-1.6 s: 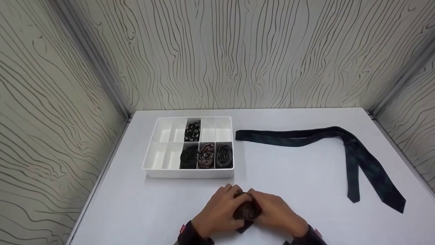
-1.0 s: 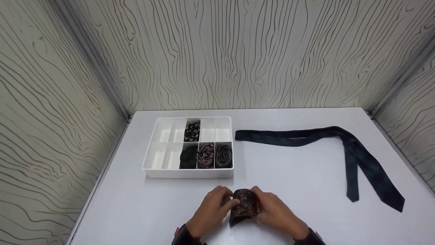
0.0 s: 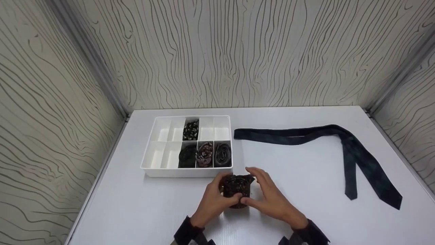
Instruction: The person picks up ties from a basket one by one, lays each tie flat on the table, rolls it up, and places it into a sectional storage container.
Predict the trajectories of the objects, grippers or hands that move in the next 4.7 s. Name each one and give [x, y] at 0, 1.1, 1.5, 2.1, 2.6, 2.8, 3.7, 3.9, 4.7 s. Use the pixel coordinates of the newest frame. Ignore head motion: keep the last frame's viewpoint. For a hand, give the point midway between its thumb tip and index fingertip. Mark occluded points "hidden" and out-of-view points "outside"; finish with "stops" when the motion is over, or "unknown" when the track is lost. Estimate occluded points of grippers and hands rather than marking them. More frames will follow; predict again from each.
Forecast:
dark brown patterned tie: [237, 189] [219, 134] [211, 122] [206, 121] [209, 123] [208, 124] [208, 127] stops
left hand: [242, 189] [223, 137] [215, 122] [210, 126] [214, 128] [212, 129] [210, 131] [206, 132] [213, 135]
right hand: [248, 190] [236, 162] [235, 163] [235, 163] [236, 163] [235, 164] [236, 165] [235, 164] [275, 144]

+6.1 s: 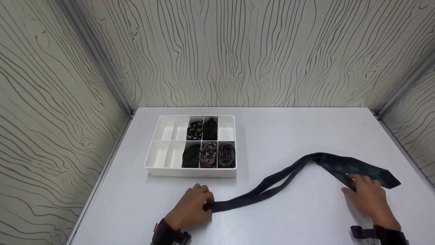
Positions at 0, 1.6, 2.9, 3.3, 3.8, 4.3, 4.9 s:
navy and green plaid tie: [309, 159] [278, 190] [262, 188] [281, 189] stops
left hand: [216, 213] [168, 185] [181, 185] [187, 186] [195, 186] [205, 190] [207, 199]

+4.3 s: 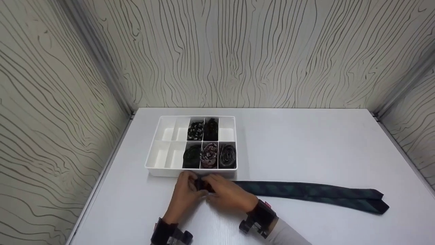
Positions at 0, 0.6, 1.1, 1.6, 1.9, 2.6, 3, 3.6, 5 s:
navy and green plaid tie: [285, 191] [285, 191] [287, 191] [283, 192] [283, 192] [283, 195] [281, 196] [282, 197] [243, 205]
left hand: [206, 191] [208, 200] [215, 201] [220, 203] [223, 204] [229, 208] [233, 208] [236, 209] [248, 211]
right hand: [209, 193] [211, 200] [218, 201] [223, 203] [228, 204] [234, 207] [237, 208] [241, 208] [248, 210]

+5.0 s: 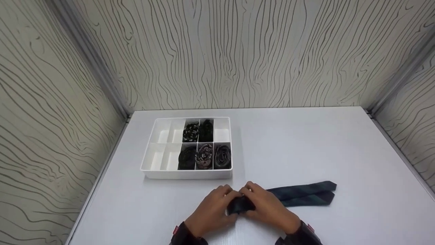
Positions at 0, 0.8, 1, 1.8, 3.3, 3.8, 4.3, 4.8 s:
navy and green plaid tie: [239, 205] [245, 203] [244, 204] [244, 206] [250, 208] stops
left hand: [243, 211] [244, 209] [246, 210] [248, 213] [254, 215] [253, 214] [254, 213] [256, 215]
right hand: [244, 210] [247, 209] [248, 210] [248, 212] [253, 213] stops

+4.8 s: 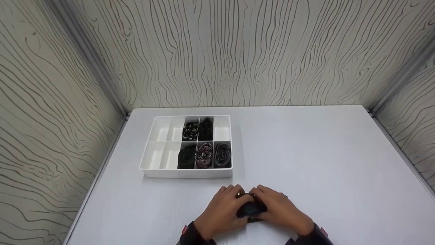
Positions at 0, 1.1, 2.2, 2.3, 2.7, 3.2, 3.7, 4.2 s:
navy and green plaid tie: [252, 208] [254, 208] [256, 206] [256, 206] [255, 208] [252, 207] [251, 208] [244, 203]
left hand: [256, 215] [256, 215] [258, 214] [258, 215] [258, 216] [261, 212] [255, 206] [249, 202]
right hand: [252, 213] [261, 214] [261, 208] [261, 209] [260, 211] [261, 211] [262, 211] [256, 204]

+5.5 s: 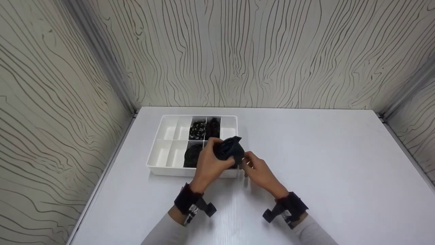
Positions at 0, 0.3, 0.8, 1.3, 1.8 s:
navy and green plaid tie: [230, 150] [231, 131] [229, 125] stops
left hand: [233, 156] [232, 137] [232, 129] stops

